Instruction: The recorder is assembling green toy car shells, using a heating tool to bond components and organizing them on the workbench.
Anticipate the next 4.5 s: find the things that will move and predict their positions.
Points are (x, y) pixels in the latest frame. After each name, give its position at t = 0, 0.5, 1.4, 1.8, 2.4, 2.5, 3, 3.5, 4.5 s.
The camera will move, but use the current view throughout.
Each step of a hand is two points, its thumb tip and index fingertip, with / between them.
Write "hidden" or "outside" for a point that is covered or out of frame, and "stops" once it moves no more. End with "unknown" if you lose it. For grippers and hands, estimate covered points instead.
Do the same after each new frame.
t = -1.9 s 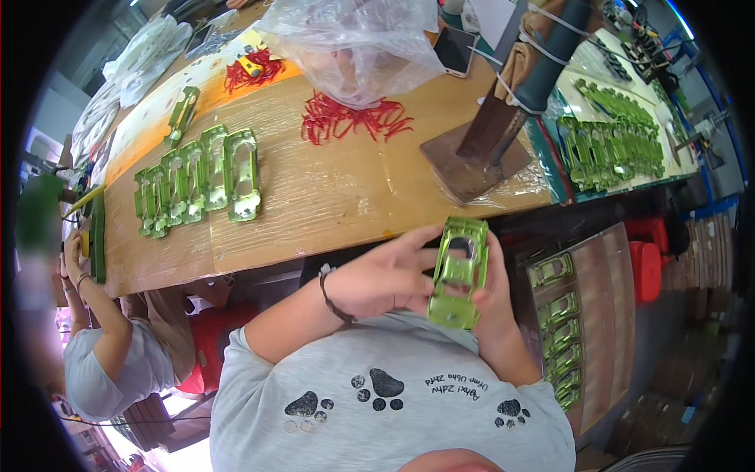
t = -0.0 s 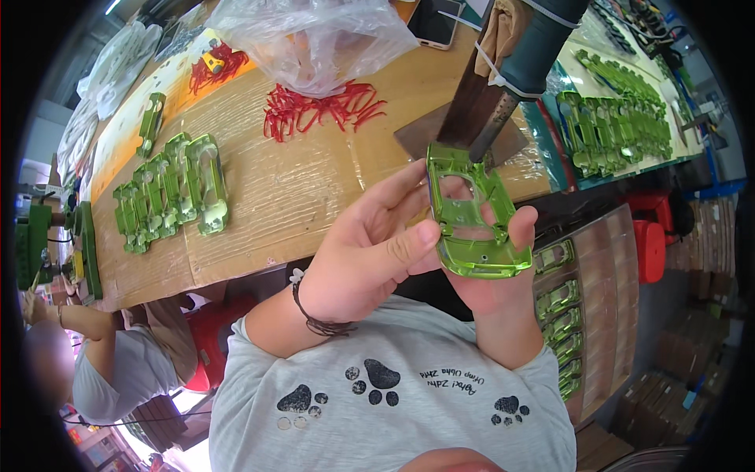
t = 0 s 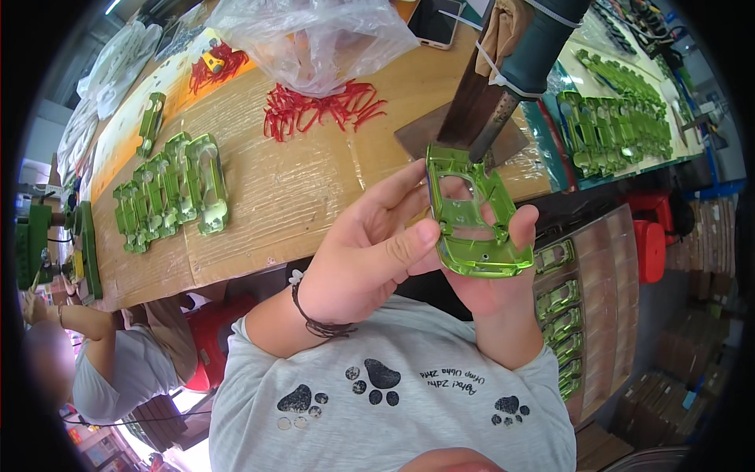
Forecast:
green toy car shell: (474, 215) (463, 223) (621, 403) (556, 431) hidden hidden hidden hidden hidden
green toy car shell: (151, 124) (151, 124) (151, 124) (151, 124) (151, 124) (150, 110) (82, 123) (226, 286) (307, 295)
left hand: (436, 225)/(440, 164) (431, 244)/(440, 181) (148, 195)/(142, 186) (163, 141)/(165, 139) (181, 115)/(160, 115) (178, 117)/(153, 113) (123, 92)/(100, 102) (268, 329)/(255, 244) (342, 317)/(319, 256)
right hand: (537, 209)/(459, 175) (513, 229)/(455, 186) (624, 407)/(628, 417) (568, 430)/(571, 430) (588, 405)/(602, 410) (587, 406)/(602, 413) (534, 318)/(529, 320) (309, 173)/(314, 121) (368, 201)/(359, 190)

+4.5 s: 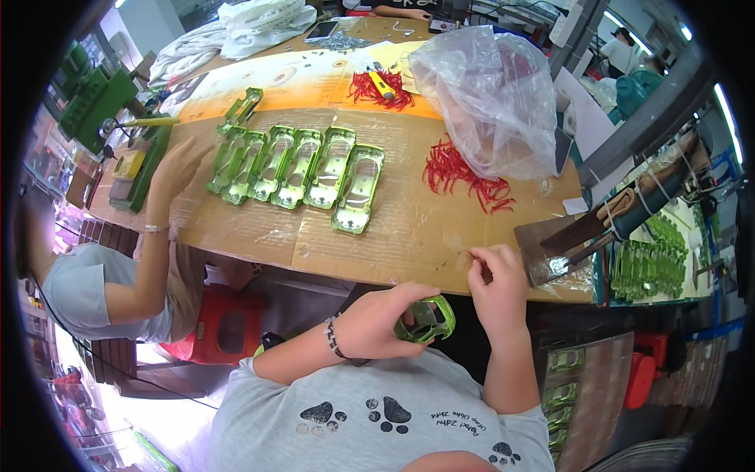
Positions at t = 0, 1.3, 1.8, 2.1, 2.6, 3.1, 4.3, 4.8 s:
green toy car shell: (426, 321) (447, 334) (448, 336) (451, 348) (454, 348) (453, 348) (511, 339) (549, 304)
small red plastic strip: (474, 257) (467, 319) (464, 322) hidden hidden hidden hidden hidden
left hand: (423, 351)/(435, 295) (430, 355)/(459, 307) (430, 355)/(458, 315) (432, 369)/(462, 327) (444, 376)/(469, 326) (449, 378)/(472, 329) (505, 324)/(518, 312) (540, 286)/(547, 274)
right hand: (477, 269)/(477, 258) (473, 327)/(472, 318) (470, 333)/(469, 324) (482, 333)/(489, 316) (483, 342)/(488, 342) (482, 341)/(484, 341) (522, 357)/(524, 307) (574, 319)/(552, 277)

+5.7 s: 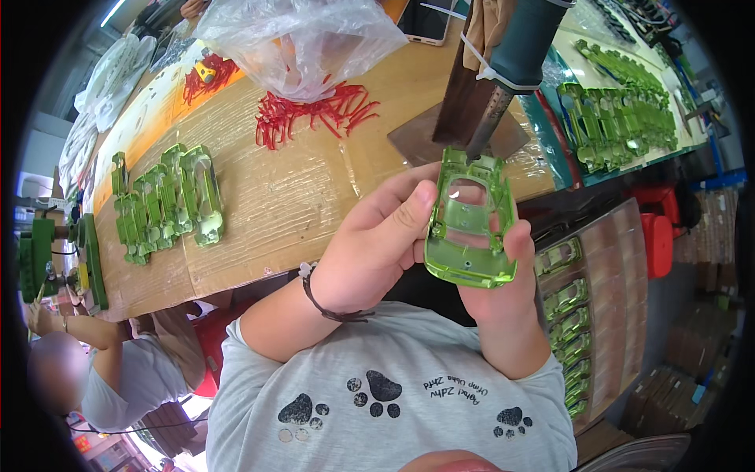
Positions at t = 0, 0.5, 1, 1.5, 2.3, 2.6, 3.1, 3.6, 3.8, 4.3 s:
green toy car shell: (471, 219) (464, 226) (469, 272) (608, 348) hidden hidden hidden hidden hidden hidden
green toy car shell: (202, 196) (202, 196) (202, 196) hidden hidden (237, 201) (253, 208) (261, 201) (281, 197) (310, 181)
green toy car shell: (178, 189) (178, 189) (178, 189) hidden hidden (197, 179) (219, 189) (215, 191) (220, 193) (227, 200)
green toy car shell: (159, 205) (159, 205) (159, 205) hidden hidden (172, 197) (187, 211) (184, 218) (191, 225) (189, 241)
green toy car shell: (144, 212) (144, 212) (144, 212) (144, 212) (144, 212) (144, 212) (144, 212) (169, 198) (170, 202) (163, 223)
green toy car shell: (132, 227) (132, 227) (132, 227) (132, 227) (132, 227) (132, 227) (132, 227) (143, 215) (141, 223) (127, 260)
green toy car shell: (121, 227) (121, 227) (121, 227) (121, 227) (121, 227) (121, 227) (121, 227) (131, 220) (133, 227) (142, 229)
left hand: (424, 181)/(460, 171) (414, 202)/(423, 169) (418, 275)/(431, 230) (168, 204)/(170, 178) (201, 202)/(170, 173) (221, 218)/(198, 195) (147, 230)/(129, 224) (163, 217)/(155, 208) (179, 216)/(164, 207) (204, 219)/(173, 204)
right hand: (530, 228)/(470, 171) (530, 230)/(448, 167) (511, 290)/(480, 202) (610, 353)/(619, 368) (617, 390)/(630, 394) (471, 338)/(465, 349) (285, 168)/(281, 133) (301, 165)/(295, 141) (314, 162)/(306, 143) (330, 149)/(322, 141)

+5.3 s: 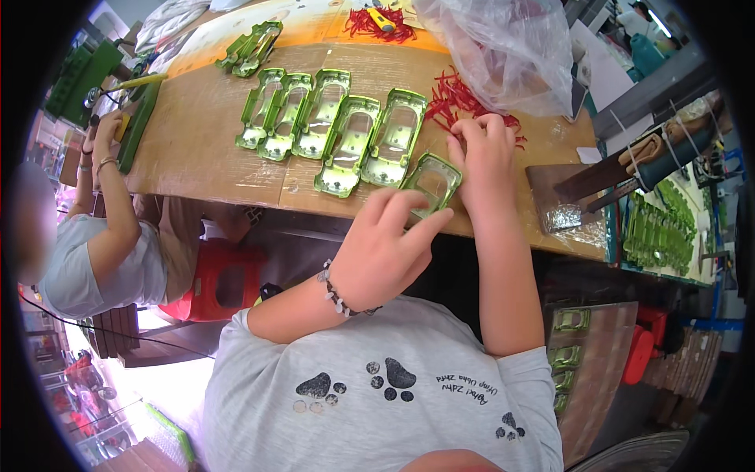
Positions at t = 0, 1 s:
green toy car shell: (429, 189) (401, 269)
left hand: (421, 243)/(449, 214) (409, 319)/(425, 244)
right hand: (454, 142)/(461, 136) (455, 197)/(459, 187)

